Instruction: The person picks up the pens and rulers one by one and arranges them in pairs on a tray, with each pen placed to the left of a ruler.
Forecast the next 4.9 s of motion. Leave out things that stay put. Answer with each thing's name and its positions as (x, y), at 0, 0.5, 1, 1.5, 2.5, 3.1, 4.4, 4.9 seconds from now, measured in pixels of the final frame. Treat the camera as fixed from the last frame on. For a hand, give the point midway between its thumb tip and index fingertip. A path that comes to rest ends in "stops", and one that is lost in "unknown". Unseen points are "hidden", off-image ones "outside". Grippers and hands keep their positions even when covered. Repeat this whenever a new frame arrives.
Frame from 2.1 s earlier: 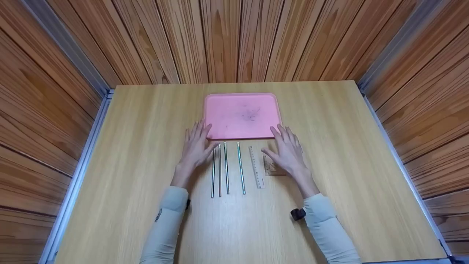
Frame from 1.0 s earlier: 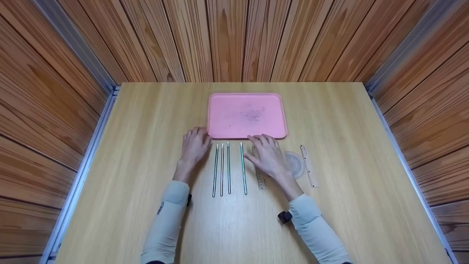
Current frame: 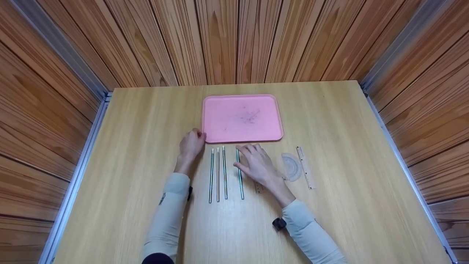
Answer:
black pencil: (211, 175) (211, 175) (211, 175) (211, 175) (211, 175) (210, 175) (212, 166) (216, 150)
right hand: (239, 155) (235, 159) (225, 168) (218, 173) (216, 178) (214, 180) (217, 170) (221, 156)

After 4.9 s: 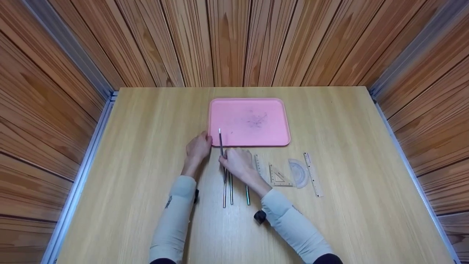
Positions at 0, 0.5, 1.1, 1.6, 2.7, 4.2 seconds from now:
black pencil: (222, 154) (225, 139) (221, 131) (220, 128) (218, 126) (215, 125)
right hand: (227, 161) (229, 145) (225, 134) (225, 131) (222, 130) (225, 137)

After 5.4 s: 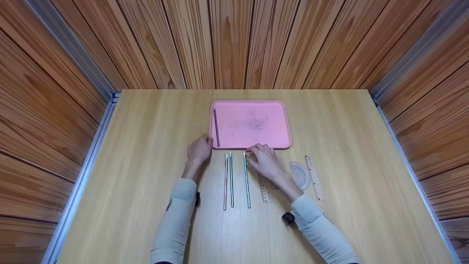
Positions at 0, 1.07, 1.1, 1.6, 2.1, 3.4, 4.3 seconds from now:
right hand: (250, 156) (262, 169) (262, 169) (261, 168) (261, 169) (261, 162) (263, 163)

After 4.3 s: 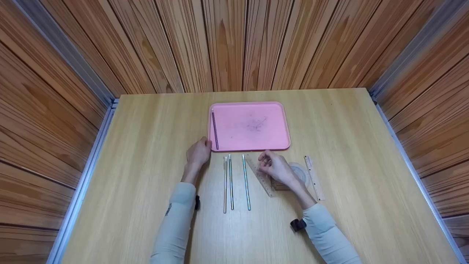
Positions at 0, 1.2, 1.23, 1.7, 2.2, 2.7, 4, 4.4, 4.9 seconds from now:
clear straight ruler: (260, 176) (252, 163) (252, 163) (245, 156) (240, 144) (234, 136) (232, 131) (229, 132) (227, 132)
right hand: (262, 165) (255, 153) (255, 152) (250, 145) (246, 138) (241, 132) (238, 127) (232, 133) (230, 137)

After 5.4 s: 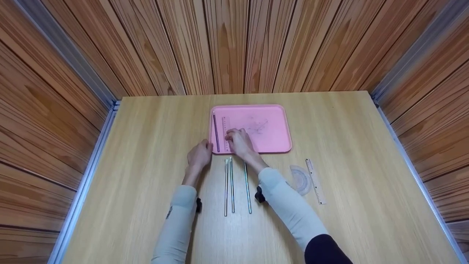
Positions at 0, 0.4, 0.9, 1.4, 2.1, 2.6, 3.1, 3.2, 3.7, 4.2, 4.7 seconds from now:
right hand: (230, 140) (230, 138) (226, 146) (223, 155) (223, 169) (221, 176) (222, 182) (222, 183) (222, 187) (224, 186) (226, 187)

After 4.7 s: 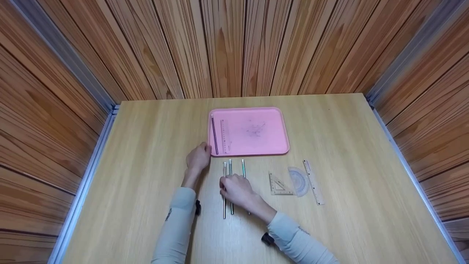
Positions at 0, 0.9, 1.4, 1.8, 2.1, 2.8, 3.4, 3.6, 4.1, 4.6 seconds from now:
pink pencil: (224, 190) (222, 192) (222, 192) (222, 192) (223, 188) (228, 175) (234, 163) (235, 160) (238, 150) (239, 139)
right hand: (225, 189) (224, 190) (224, 190) (224, 191) (224, 187) (228, 173) (236, 162) (237, 159) (239, 151) (240, 142)

